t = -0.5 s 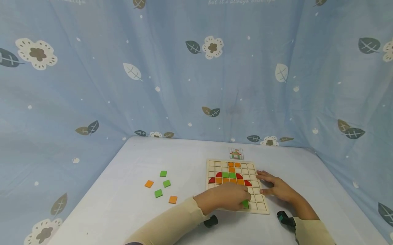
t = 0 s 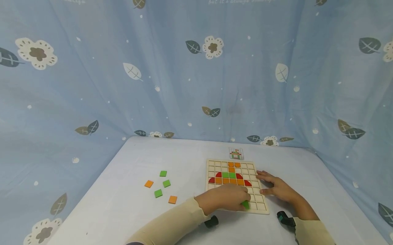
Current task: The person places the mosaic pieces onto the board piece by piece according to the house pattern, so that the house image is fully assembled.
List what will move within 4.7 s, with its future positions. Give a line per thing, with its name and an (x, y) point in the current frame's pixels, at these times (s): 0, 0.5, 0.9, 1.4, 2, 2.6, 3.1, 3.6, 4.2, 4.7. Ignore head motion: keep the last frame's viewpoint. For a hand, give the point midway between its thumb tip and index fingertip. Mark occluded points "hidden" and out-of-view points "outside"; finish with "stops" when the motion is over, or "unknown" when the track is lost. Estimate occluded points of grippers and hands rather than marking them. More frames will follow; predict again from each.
green square tile: (163, 174) (163, 174) (163, 174) (163, 174) (163, 174) (163, 174) (164, 172) (166, 171) (167, 172) (177, 174)
left hand: (247, 211) (246, 211) (248, 210) (236, 203) (218, 196) (199, 184) (181, 176) (165, 176) (165, 175) (175, 176)

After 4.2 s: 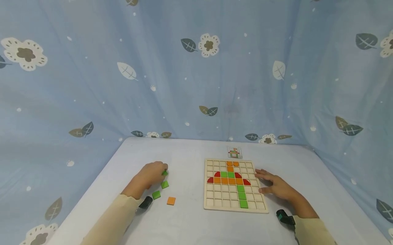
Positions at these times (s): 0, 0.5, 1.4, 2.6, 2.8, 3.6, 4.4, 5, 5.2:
green square tile: (165, 173) (175, 175) (200, 180) (214, 185) (215, 185) stops
left hand: (163, 176) (173, 177) (199, 184) (214, 190) (215, 189) (218, 192) (214, 189) (183, 179) (172, 179)

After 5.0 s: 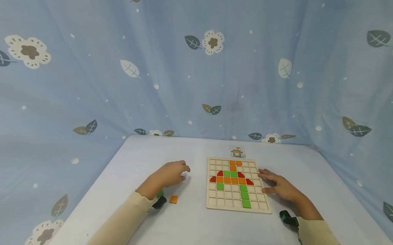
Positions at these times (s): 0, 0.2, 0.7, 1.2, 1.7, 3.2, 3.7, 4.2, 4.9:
green square tile: (167, 183) (167, 183) (168, 181) (168, 181) (175, 179) (208, 191) (212, 192) (217, 192) (221, 193)
left hand: (185, 178) (175, 178) (168, 187) (167, 186) (173, 183) (208, 195) (212, 196) (217, 197) (221, 199)

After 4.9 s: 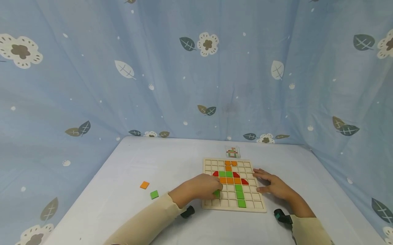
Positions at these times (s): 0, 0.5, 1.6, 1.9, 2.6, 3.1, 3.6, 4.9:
green square tile: (154, 195) (154, 195) hidden hidden hidden (154, 193) (155, 194) (170, 186)
left hand: (217, 199) (217, 199) (203, 192) (193, 190) (169, 191) (154, 198) (150, 198) (167, 191)

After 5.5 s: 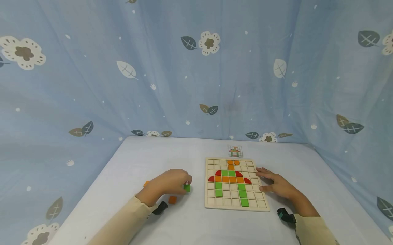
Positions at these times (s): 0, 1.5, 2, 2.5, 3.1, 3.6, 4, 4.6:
green square tile: (187, 188) (210, 196) (215, 200) (217, 201) stops
left hand: (185, 191) (209, 201) (213, 205) (216, 206) (214, 202) (217, 206) stops

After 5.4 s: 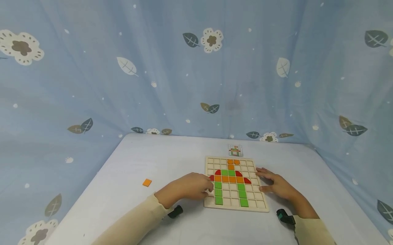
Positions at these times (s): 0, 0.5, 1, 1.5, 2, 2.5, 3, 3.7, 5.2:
orange square tile: hidden hidden (172, 199) (171, 200) (175, 199) (176, 197) (179, 194) (191, 188) (221, 195)
left hand: (208, 197) (188, 201) (171, 201) (166, 202) (170, 202) (172, 200) (176, 196) (190, 193) (222, 198)

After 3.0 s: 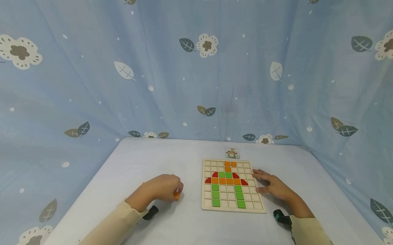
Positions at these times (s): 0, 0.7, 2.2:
orange square tile: (177, 196) (188, 190) (219, 196)
left hand: (173, 198) (187, 195) (219, 200)

